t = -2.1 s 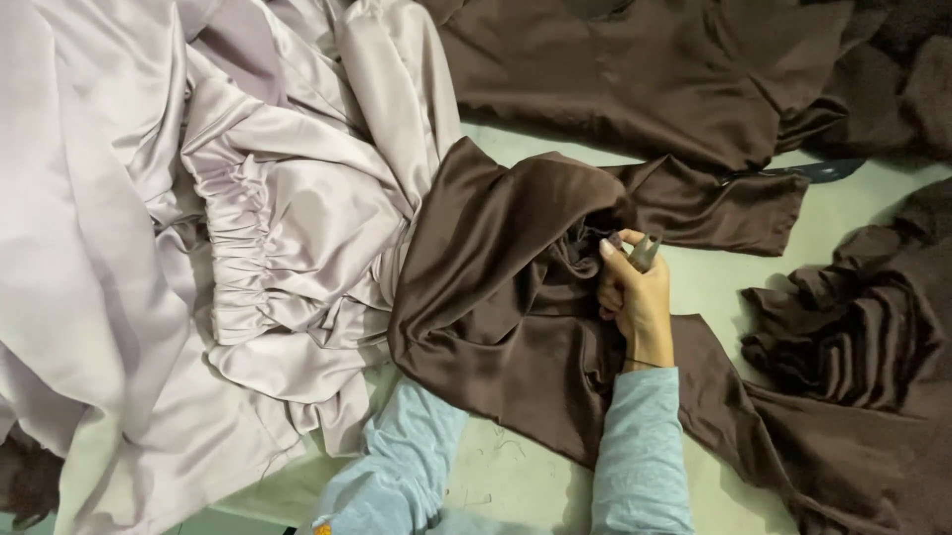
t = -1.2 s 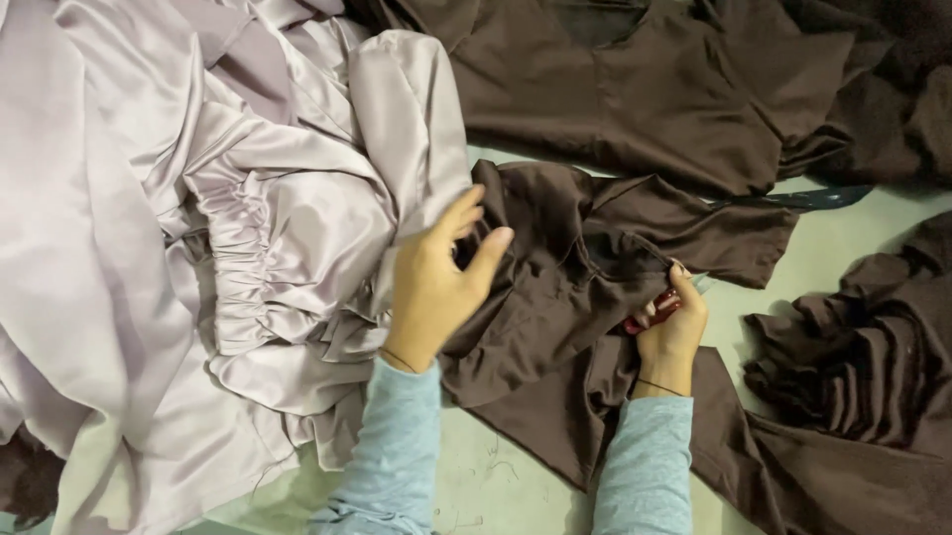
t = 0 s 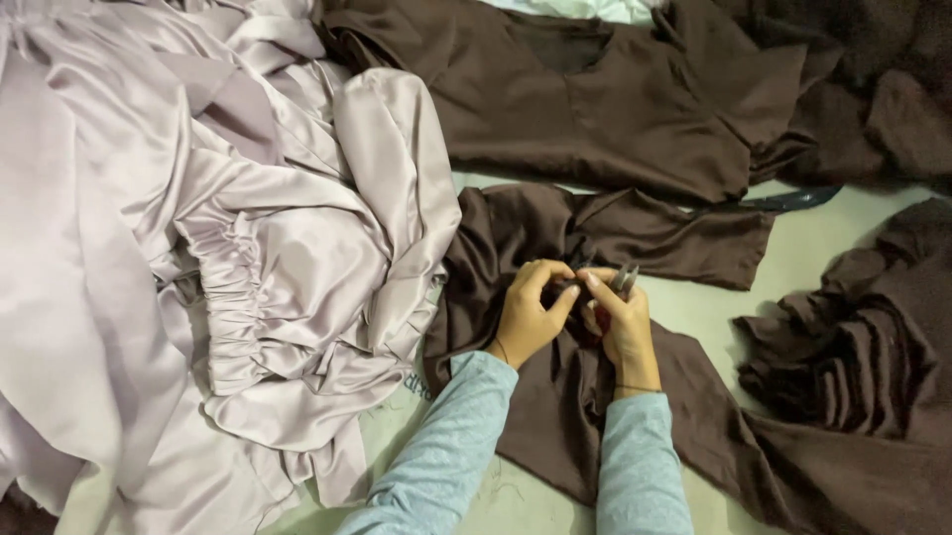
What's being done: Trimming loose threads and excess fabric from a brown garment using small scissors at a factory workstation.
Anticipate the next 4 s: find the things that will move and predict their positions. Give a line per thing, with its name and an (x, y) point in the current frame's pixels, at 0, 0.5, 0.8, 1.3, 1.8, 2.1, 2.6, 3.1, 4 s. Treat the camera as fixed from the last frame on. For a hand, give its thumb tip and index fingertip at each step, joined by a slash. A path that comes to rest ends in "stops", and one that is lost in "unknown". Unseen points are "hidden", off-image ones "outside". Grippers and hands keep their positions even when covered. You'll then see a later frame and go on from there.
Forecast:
left hand: (576, 286)/(573, 275) (571, 285)/(561, 277) (568, 284)/(556, 283) (574, 285)/(573, 277) (552, 271)/(551, 283) (568, 273)/(581, 279) (589, 299)/(585, 265) (588, 300)/(586, 273) (552, 272)/(560, 283)
right hand: (592, 276)/(585, 273) (585, 275)/(583, 274) (582, 275)/(584, 276) (591, 267)/(586, 278) (588, 268)/(590, 279) (594, 265)/(620, 266) (582, 267)/(594, 267) (581, 268)/(597, 268) (569, 299)/(582, 294)

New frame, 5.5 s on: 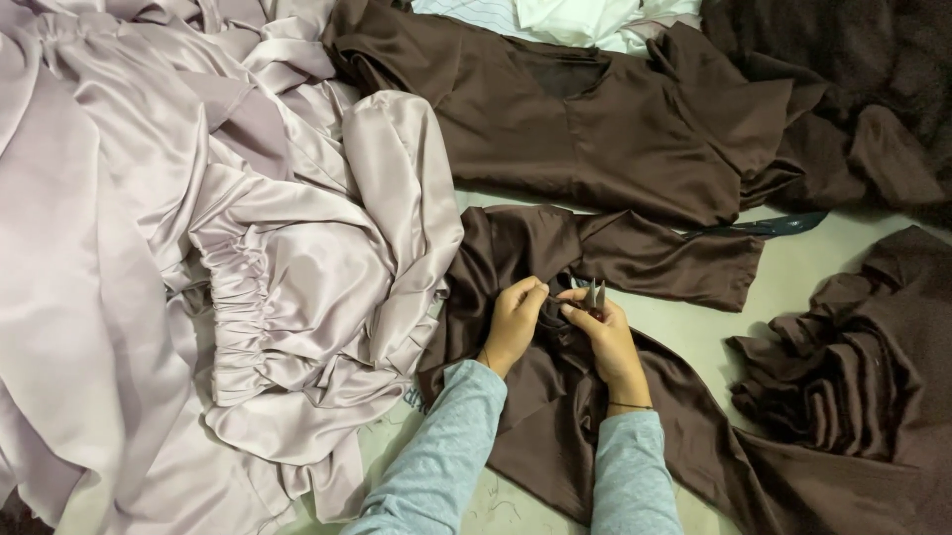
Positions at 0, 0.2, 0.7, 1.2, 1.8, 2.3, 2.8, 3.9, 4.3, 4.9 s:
brown satin garment: (565, 345) (566, 343) (566, 343) (567, 344) (566, 351) (559, 367) (555, 406) (555, 439) (555, 451) (558, 447)
red-handled thread snips: (595, 303) (593, 303) (595, 301) (594, 302) (626, 314) (666, 324) (654, 385) (636, 390) (622, 413) (614, 412)
left hand: (545, 288)/(543, 309) (545, 288)/(542, 309) (544, 288)/(543, 309) (544, 288)/(543, 309) (558, 286)/(558, 305) (562, 320)/(566, 308) (578, 343)/(583, 339) (590, 381)/(603, 386) (600, 399)/(610, 404) (597, 386)/(611, 394)
right hand: (559, 307)/(562, 292) (561, 306)/(563, 291) (561, 305)/(563, 291) (561, 305)/(562, 291) (593, 313)/(592, 300) (637, 305)/(621, 301) (568, 369)/(612, 338) (670, 367)/(625, 346) (602, 424)/(601, 403) (612, 425)/(601, 385)

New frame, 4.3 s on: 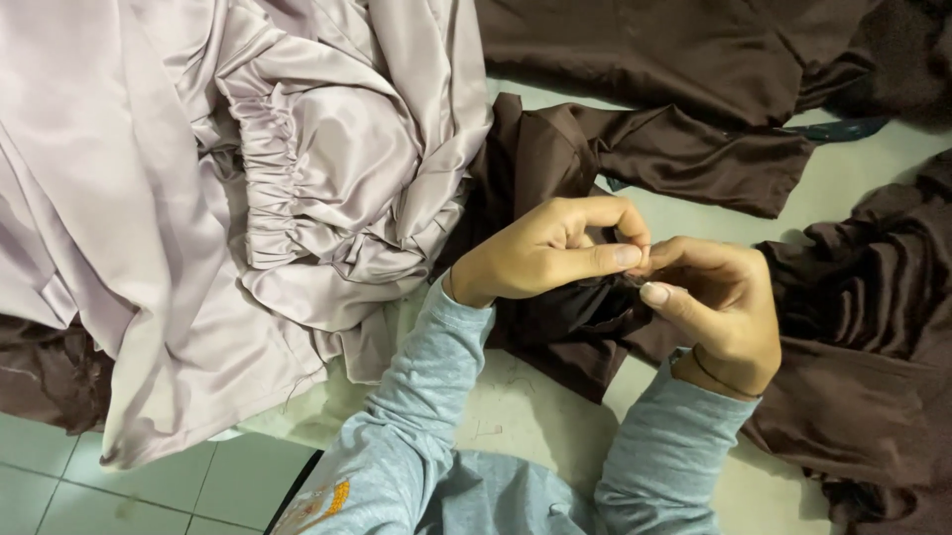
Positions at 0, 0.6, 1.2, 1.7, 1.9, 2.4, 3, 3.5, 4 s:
red-handled thread snips: (654, 278) (646, 276) (669, 292) (670, 290) (684, 274) (698, 268) (701, 305) (698, 290) (689, 290)
left hand: (640, 248)/(648, 256) (637, 236)/(649, 249) (624, 201)/(632, 213) (630, 210)/(637, 221) (622, 239)/(631, 221) (611, 269)/(626, 261) (621, 241)/(626, 247) (632, 257)/(642, 258) (634, 260)/(648, 260)
right hand: (633, 287)/(633, 270) (644, 285)/(635, 254) (628, 299)/(645, 267) (640, 283)/(645, 273) (667, 277)/(667, 247) (647, 275)/(658, 271) (658, 302)/(687, 261) (653, 271)/(694, 258) (657, 275)/(685, 271)

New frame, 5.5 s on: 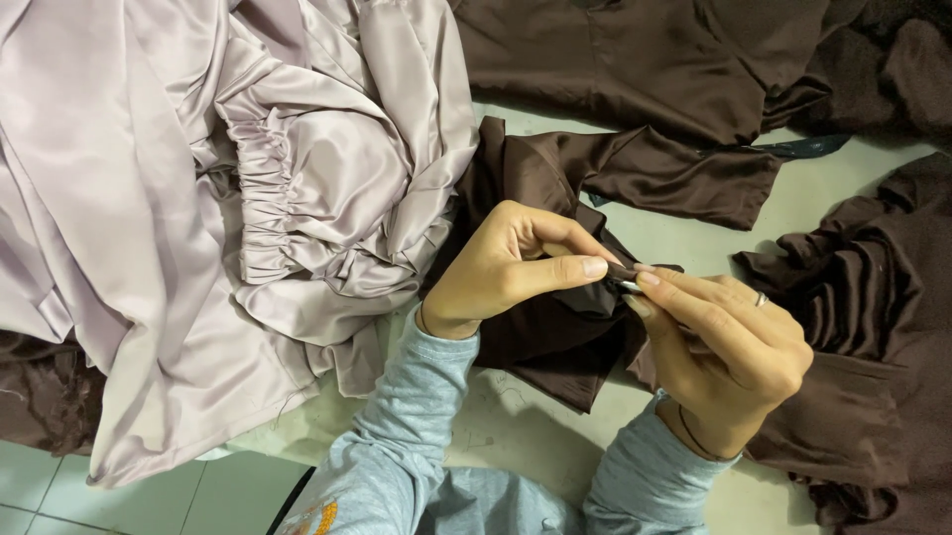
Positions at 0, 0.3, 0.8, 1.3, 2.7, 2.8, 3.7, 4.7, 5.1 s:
red-handled thread snips: (643, 290) (662, 298) (656, 298) (656, 297) (771, 315) (757, 300) (683, 311) (685, 312) (672, 303)
left hand: (604, 265)/(618, 268) (607, 261)/(620, 265) (613, 263)/(632, 263) (619, 258)/(637, 250) (579, 278)/(568, 264) (572, 275)/(548, 285) (585, 237)/(554, 243) (602, 268)/(569, 262) (603, 266)/(614, 229)
right hand: (631, 287)/(648, 281) (634, 289)/(665, 272) (624, 285)/(662, 275) (624, 278)/(658, 265) (699, 301)/(706, 293) (680, 285)/(691, 283) (638, 297)/(682, 268) (645, 305)/(681, 276) (647, 290)/(673, 275)

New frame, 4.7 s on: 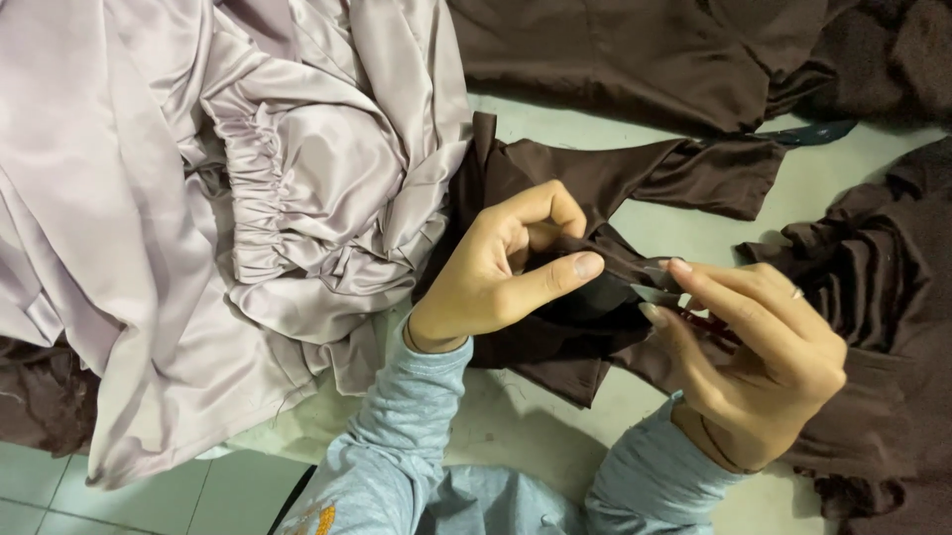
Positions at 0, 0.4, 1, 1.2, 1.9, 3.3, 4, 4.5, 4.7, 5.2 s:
red-handled thread snips: (686, 305) (672, 295) (656, 285) (650, 283) (683, 297) (765, 292) (708, 289) (749, 291) (777, 290) (763, 253)
left hand: (599, 261)/(564, 255) (600, 259)/(610, 220) (601, 266)/(623, 223) (600, 264)/(627, 222) (603, 255)/(631, 211) (569, 251)/(544, 242) (603, 250)/(595, 243) (586, 279)/(591, 255) (587, 253)/(581, 247) (591, 229)/(583, 215)
right hand: (644, 298)/(681, 267) (646, 282)/(673, 266) (646, 282)/(662, 273) (646, 284)/(659, 274) (602, 279)/(644, 267) (692, 265)/(724, 271) (641, 259)/(654, 267) (673, 256)/(695, 262) (697, 251)/(723, 258) (781, 254)/(784, 171)

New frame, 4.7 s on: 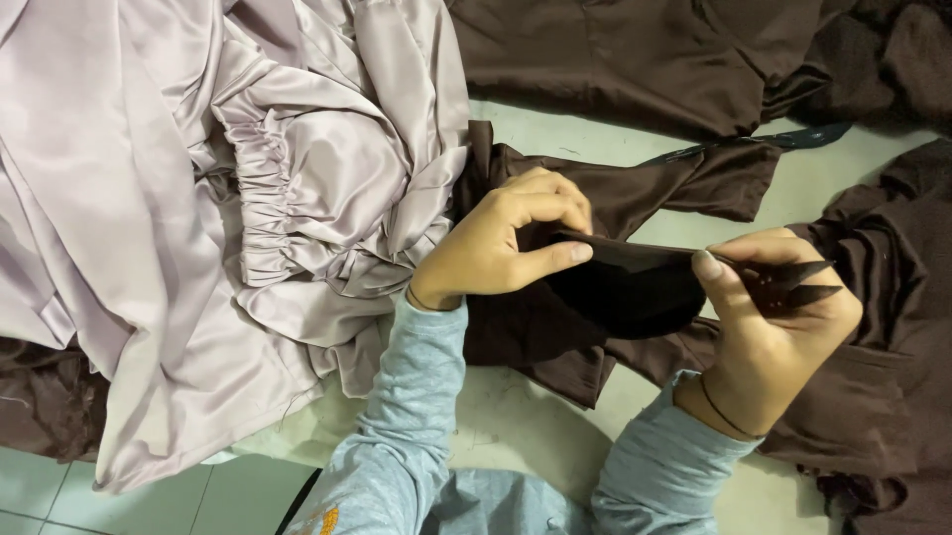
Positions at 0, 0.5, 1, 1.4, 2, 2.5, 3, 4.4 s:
red-handled thread snips: (776, 287) (763, 250) (701, 288) (695, 287) (692, 287) (704, 284) (694, 287) (716, 258)
left hand: (591, 252)/(585, 247) (596, 228)/(588, 214) (603, 240)/(626, 182) (614, 250)/(642, 192) (610, 251)/(638, 190) (601, 242)/(632, 179) (599, 237)/(631, 177) (595, 230)/(600, 251)
right hand: (698, 250)/(724, 257) (780, 250)/(781, 171) (653, 279)/(696, 251) (646, 279)/(697, 265) (648, 270)/(688, 263) (653, 272)/(703, 259) (652, 272)/(691, 268) (672, 232)/(719, 165)

